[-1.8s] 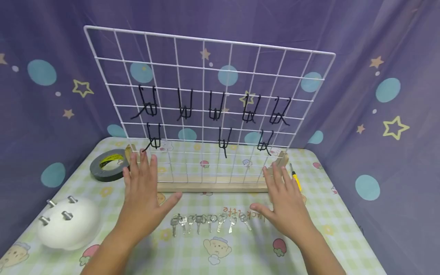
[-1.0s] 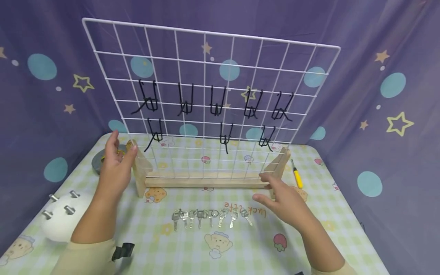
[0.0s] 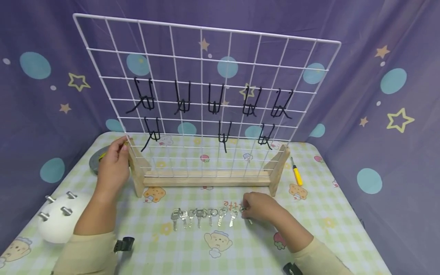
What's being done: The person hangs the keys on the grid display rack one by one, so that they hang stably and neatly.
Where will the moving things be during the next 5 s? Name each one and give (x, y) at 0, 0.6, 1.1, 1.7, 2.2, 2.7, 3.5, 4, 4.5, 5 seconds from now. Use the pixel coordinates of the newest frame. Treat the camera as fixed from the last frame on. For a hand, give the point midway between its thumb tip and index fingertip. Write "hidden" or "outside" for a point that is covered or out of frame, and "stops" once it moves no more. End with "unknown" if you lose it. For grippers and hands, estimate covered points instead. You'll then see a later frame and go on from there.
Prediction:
silver key with ring: (246, 215) (245, 214) (250, 213) (250, 197) (254, 191) (265, 174) (265, 159) (263, 152) (263, 148) (263, 144)
right hand: (238, 213) (237, 212) (241, 209) (242, 189) (246, 182) (260, 167) (268, 150) (265, 146) (263, 142) (266, 149)

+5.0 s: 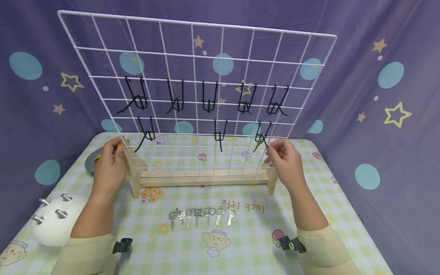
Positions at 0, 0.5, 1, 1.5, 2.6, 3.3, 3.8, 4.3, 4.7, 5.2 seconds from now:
silver key with ring: (230, 216) (230, 216) (231, 217) (232, 216) (222, 189) (224, 166) (221, 160) (221, 153) (219, 146) (218, 142)
right hand: (263, 147) (233, 200) (226, 213) (226, 209) (213, 181) (222, 158) (219, 153) (218, 145) (217, 140) (219, 139)

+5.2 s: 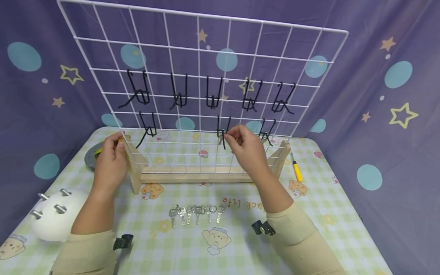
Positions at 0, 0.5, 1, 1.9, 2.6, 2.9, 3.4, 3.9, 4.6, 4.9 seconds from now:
silver key with ring: (219, 214) (219, 214) (219, 214) (222, 206) (214, 194) (204, 191) (174, 182) (151, 168) (145, 157) (148, 153)
right hand: (222, 136) (218, 173) (218, 201) (215, 199) (198, 188) (188, 185) (170, 175) (146, 160) (139, 148) (140, 144)

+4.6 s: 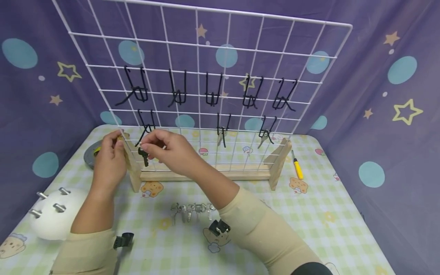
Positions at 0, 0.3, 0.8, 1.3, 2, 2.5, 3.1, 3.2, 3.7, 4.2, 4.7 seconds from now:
silver key with ring: (144, 156) (147, 152) (150, 142) (151, 137) stops
silver key with ring: (210, 212) (210, 212) (210, 212) (210, 212) (210, 212) (210, 210) (208, 208) (210, 204) (214, 189) (217, 189) (246, 167)
right hand: (137, 146) (139, 142) (145, 137) (149, 132) (188, 176) (204, 206) (209, 201) (210, 199) (203, 189) (207, 181) (239, 162)

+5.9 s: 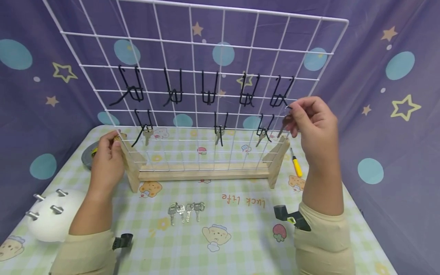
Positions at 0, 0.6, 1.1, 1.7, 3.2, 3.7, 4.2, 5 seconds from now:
silver key with ring: (285, 124) (281, 117) (274, 113) (278, 105) stops
silver key with ring: (197, 210) (197, 210) (197, 210) (197, 210) (197, 211) (199, 206) (201, 198) (241, 151)
right hand: (286, 108) (283, 109) (276, 102) (305, 100) (196, 206) (196, 200) (198, 196) (235, 145)

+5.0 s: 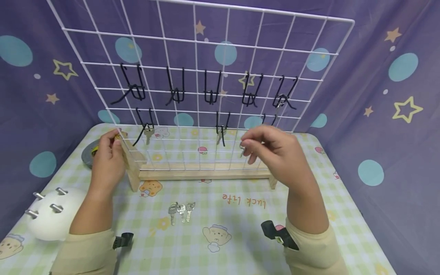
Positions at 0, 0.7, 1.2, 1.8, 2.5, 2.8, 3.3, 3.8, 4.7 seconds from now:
silver key with ring: (243, 151) (256, 118) (251, 112) (249, 111) (246, 108) stops
silver key with ring: (189, 212) (189, 212) (189, 212) (189, 212) (189, 212) (189, 212) (189, 212) (188, 210) (180, 205)
right hand: (238, 145) (255, 106) (253, 106) (249, 107) (249, 108) (252, 118) (198, 186) (187, 203) (175, 195)

